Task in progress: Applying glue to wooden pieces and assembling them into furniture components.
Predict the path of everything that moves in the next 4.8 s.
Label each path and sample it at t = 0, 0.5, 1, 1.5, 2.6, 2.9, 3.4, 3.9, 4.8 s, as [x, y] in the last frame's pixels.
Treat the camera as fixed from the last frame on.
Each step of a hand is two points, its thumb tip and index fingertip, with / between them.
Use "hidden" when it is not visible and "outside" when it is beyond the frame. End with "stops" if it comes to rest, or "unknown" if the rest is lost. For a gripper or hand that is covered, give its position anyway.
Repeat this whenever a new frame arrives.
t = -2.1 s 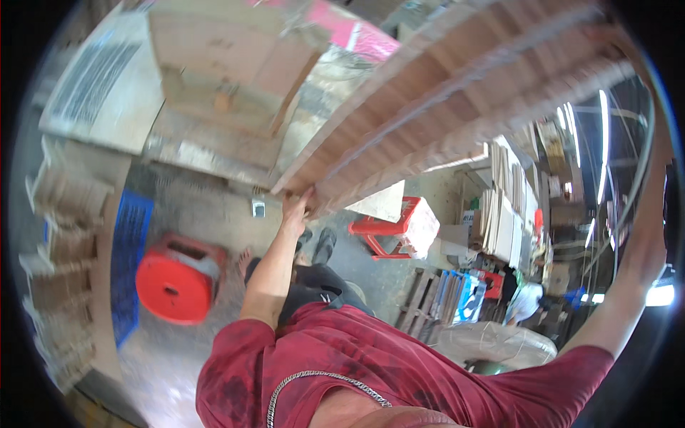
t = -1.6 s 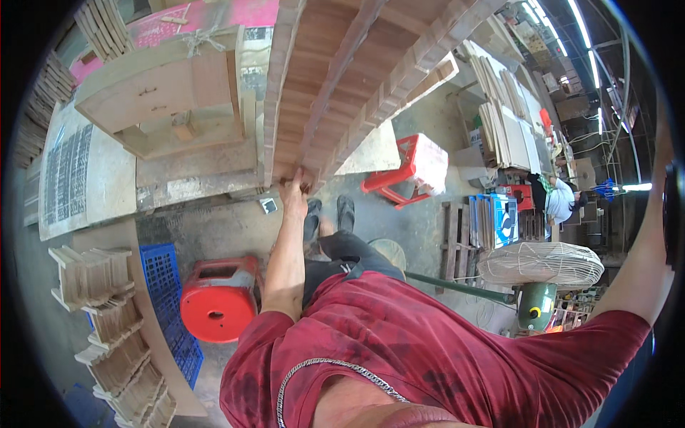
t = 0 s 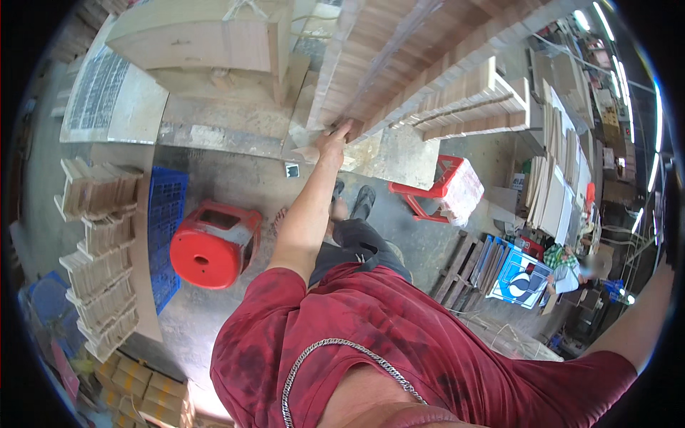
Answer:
tall stack of H-shaped wooden frames: [401, 48] outside outside [534, 32] [508, 5] outside [518, 0] [535, 4] [441, 72]
left hand: [351, 123]/[345, 121] [302, 168]/[298, 154] outside unknown

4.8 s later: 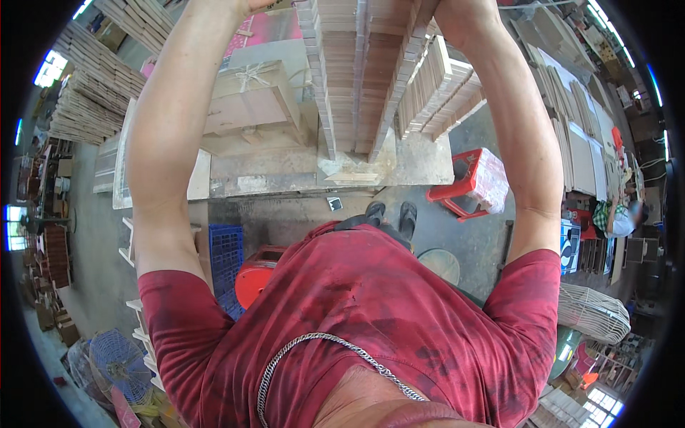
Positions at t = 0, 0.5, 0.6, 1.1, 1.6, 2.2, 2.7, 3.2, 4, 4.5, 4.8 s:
tall stack of H-shaped wooden frames: [361, 80] [394, 109] stops
short stack of H-shaped wooden frames: hidden outside outside outside [550, 112] [481, 154] [452, 159] [445, 157] [433, 161] stops

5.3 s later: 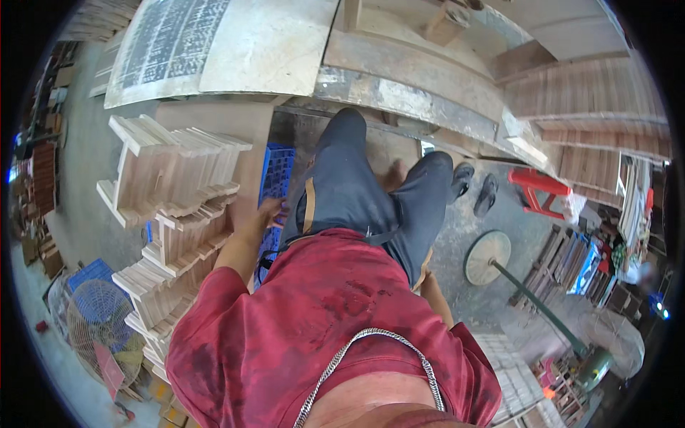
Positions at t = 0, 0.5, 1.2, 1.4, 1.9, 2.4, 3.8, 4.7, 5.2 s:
H-shaped wooden frame: hidden hidden hidden hidden [141, 142] [128, 153] [464, 156] [443, 133] [334, 75]
H-shaped wooden frame: hidden hidden hidden hidden hidden hidden [468, 161] [443, 131] [339, 87]
left hand: [285, 204]/[288, 208] [308, 210]/[311, 215] [251, 199]/[256, 199] [143, 237]/[133, 228] [125, 180]/[113, 166] [119, 186]/[112, 178] [444, 163]/[442, 156] [437, 136]/[437, 120] [328, 98]/[316, 73]
right hand: [435, 256]/[426, 258] [455, 167]/[447, 171] [406, 135]/[404, 138] [462, 162]/[460, 168] unknown

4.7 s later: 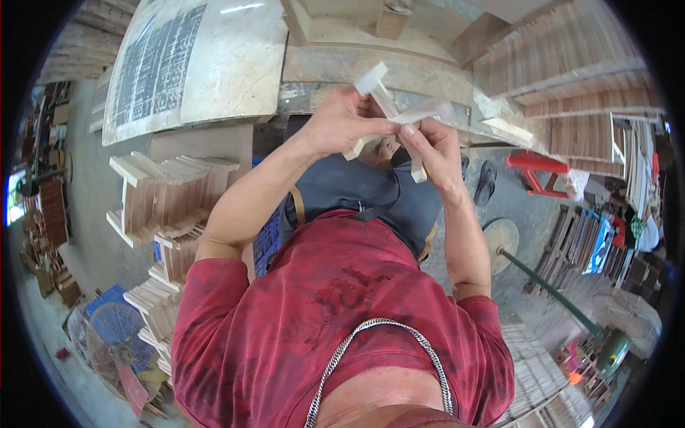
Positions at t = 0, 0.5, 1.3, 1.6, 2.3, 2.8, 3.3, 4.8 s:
H-shaped wooden frame: [400, 121] [283, 84] [254, 59] [218, 70] [218, 70] [218, 70] [218, 70] hidden
H-shaped wooden frame: [394, 118] [284, 94] [257, 61] [221, 72] [221, 72] [221, 72] [221, 72] hidden
H-shaped wooden frame: [126, 198] [126, 198] [130, 191] [132, 189] [171, 146] [414, 137] [396, 113] [213, 51]
H-shaped wooden frame: hidden hidden hidden hidden hidden [411, 121] [390, 111] [213, 48]
left hand: [395, 125]/[396, 109] [280, 107]/[267, 85] [137, 197]/[118, 192] [130, 215]/[124, 214] [209, 161]/[203, 137] [396, 151]/[392, 137] [385, 124]/[381, 116] [229, 90]/[219, 90]
right hand: [404, 127]/[399, 130] [327, 91]/[327, 77] [279, 75]/[287, 65] unknown

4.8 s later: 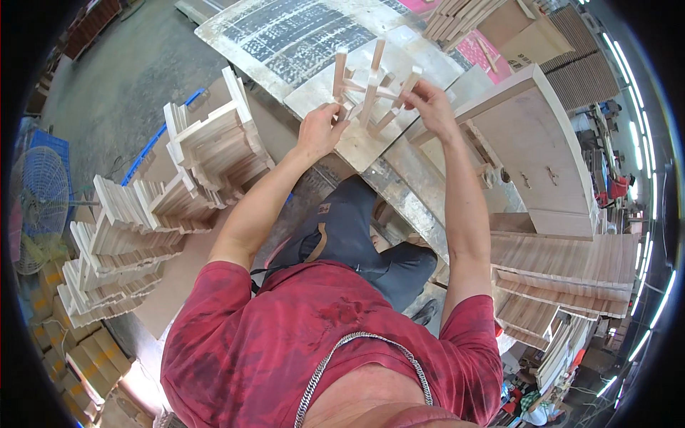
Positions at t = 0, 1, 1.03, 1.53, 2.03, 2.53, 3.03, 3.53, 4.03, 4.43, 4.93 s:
H-shaped wooden frame: [372, 91] [349, 93] [350, 93] [373, 101] [373, 101] [373, 101] [373, 101] [373, 101] [373, 101] [373, 101] hidden
H-shaped wooden frame: [375, 89] [352, 95] [353, 94] [375, 103] [375, 103] [375, 103] [375, 103] [375, 103] [375, 103] [375, 103] hidden
H-shaped wooden frame: [205, 120] [205, 120] [205, 120] [205, 114] [186, 114] [375, 223] [419, 236] [419, 244] [436, 252] [423, 207] [389, 77]
H-shaped wooden frame: hidden hidden hidden hidden [513, 247] [397, 218] [424, 237] [421, 244] [426, 244] [416, 212] [391, 75]
left hand: [346, 123]/[339, 115] [327, 115]/[319, 104] [327, 116]/[319, 104] [202, 131]/[183, 96] [181, 127]/[186, 118] [346, 240]/[352, 223] [409, 238]/[404, 237] [410, 249]/[400, 245] [428, 253]/[429, 240] [401, 220]/[406, 205] [343, 113]/[329, 91]
right hand: [403, 92]/[400, 89] [504, 224]/[507, 215] [549, 248]/[553, 241] [624, 303]/[631, 297] [515, 288]/[528, 282] [392, 241]/[395, 224] [415, 255]/[416, 240] [420, 248]/[412, 242] [423, 252]/[425, 242] [420, 226]/[421, 211] [429, 85]/[427, 79]

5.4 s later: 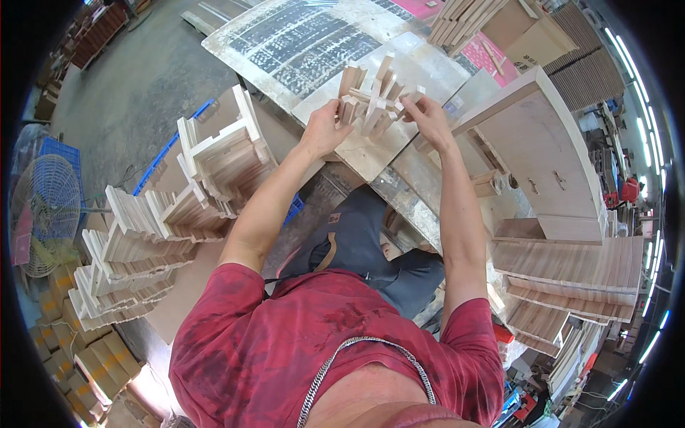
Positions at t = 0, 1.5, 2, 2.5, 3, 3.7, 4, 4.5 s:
H-shaped wooden frame: [375, 96] [371, 108] [378, 112] stops
H-shaped wooden frame: [377, 94] [374, 108] [380, 112] stops
H-shaped wooden frame: [217, 139] [217, 139] [217, 139] [217, 136] [255, 149] [424, 245] [426, 243] [430, 237]
H-shaped wooden frame: hidden hidden hidden hidden [419, 225] [418, 240] [414, 231] [423, 233]
left hand: [354, 127]/[342, 108] [357, 137]/[344, 114] [333, 150]/[320, 123] [216, 151]/[208, 129] [259, 196]/[256, 174] [411, 251]/[405, 241] [420, 250]/[427, 227] [420, 240]/[428, 217]
right hand: [403, 100]/[401, 100] [449, 206]/[458, 197] [630, 297]/[639, 284] [603, 329]/[612, 319] [417, 252]/[420, 243] [417, 262]/[419, 244] [416, 256]/[415, 246] [436, 246]/[430, 243]

